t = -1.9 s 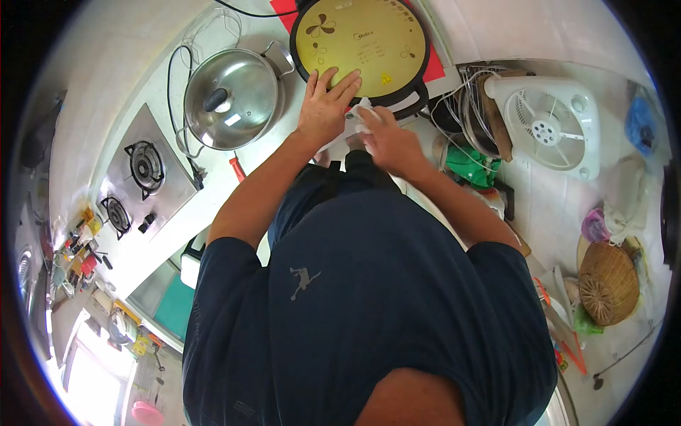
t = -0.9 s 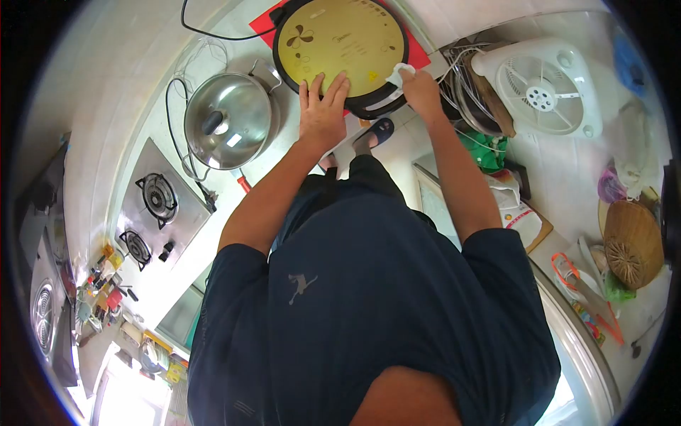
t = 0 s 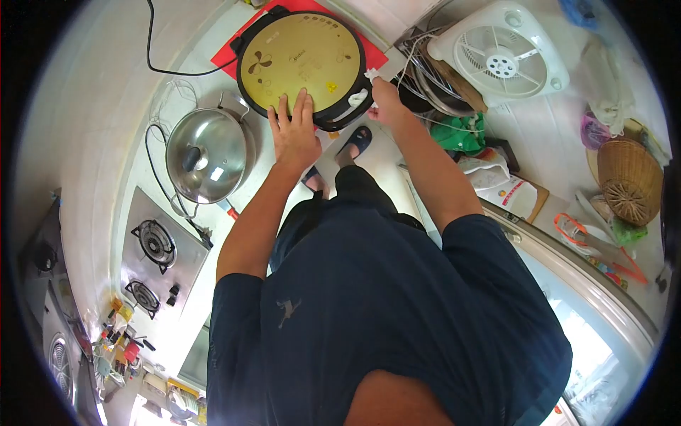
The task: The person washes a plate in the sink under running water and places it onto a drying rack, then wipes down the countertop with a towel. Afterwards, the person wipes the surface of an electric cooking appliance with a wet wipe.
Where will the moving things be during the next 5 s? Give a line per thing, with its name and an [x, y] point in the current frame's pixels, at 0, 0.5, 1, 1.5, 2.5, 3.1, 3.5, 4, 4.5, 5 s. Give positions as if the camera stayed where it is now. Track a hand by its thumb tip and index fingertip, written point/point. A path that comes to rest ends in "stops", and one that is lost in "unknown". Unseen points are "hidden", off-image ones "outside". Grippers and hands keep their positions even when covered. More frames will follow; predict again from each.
white wet wipe: [368, 85] [356, 107] [352, 112] [363, 101] [381, 91] [369, 66] [372, 59] [323, 16] [311, 29] [340, 39]
left hand: [310, 132]/[308, 93] [315, 133]/[313, 94] [326, 130]/[316, 94] [337, 120]/[324, 87] [310, 116]/[318, 84] [310, 115]/[318, 84] [311, 112]/[315, 81] [315, 111]/[314, 81] [310, 109]/[310, 80] [309, 108]/[310, 80]
right hand: [369, 70]/[366, 84] [362, 98]/[356, 100] [354, 105]/[349, 113] [362, 93]/[360, 94] [382, 83]/[381, 78] [377, 67]/[381, 50] [373, 61]/[379, 42] [321, 15]/[329, 0] [322, 43]/[303, 30] [353, 55]/[332, 38]

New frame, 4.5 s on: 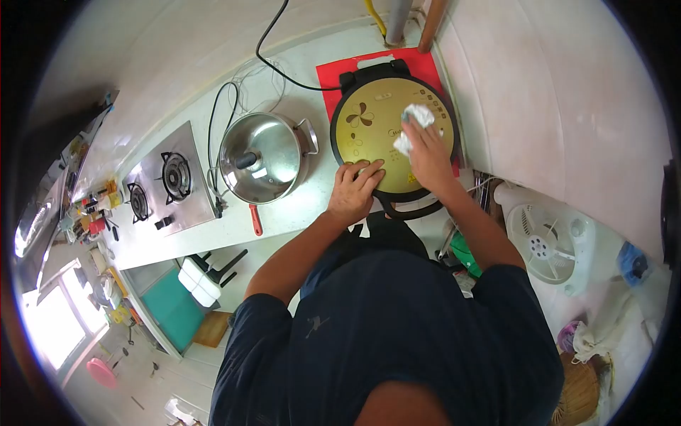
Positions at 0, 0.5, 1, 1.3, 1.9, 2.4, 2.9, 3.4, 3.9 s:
white wet wipe: [415, 122] [431, 147] [419, 156] [437, 126] [410, 161] [337, 133] [334, 128] [424, 82] [357, 163]
left hand: [366, 190]/[382, 170] [365, 189]/[381, 170] [365, 190]/[378, 171] [362, 195]/[376, 173] [348, 204]/[353, 185] [344, 217]/[346, 204] [317, 226]/[318, 218] [332, 227]/[332, 221] [337, 230]/[337, 223]
right hand: [414, 142]/[408, 120] [431, 169]/[426, 142] [422, 166]/[411, 148] [436, 128]/[428, 113] [412, 169]/[406, 150] [343, 146]/[332, 137] [347, 139]/[332, 135] [423, 84]/[420, 75] [372, 172]/[359, 166]

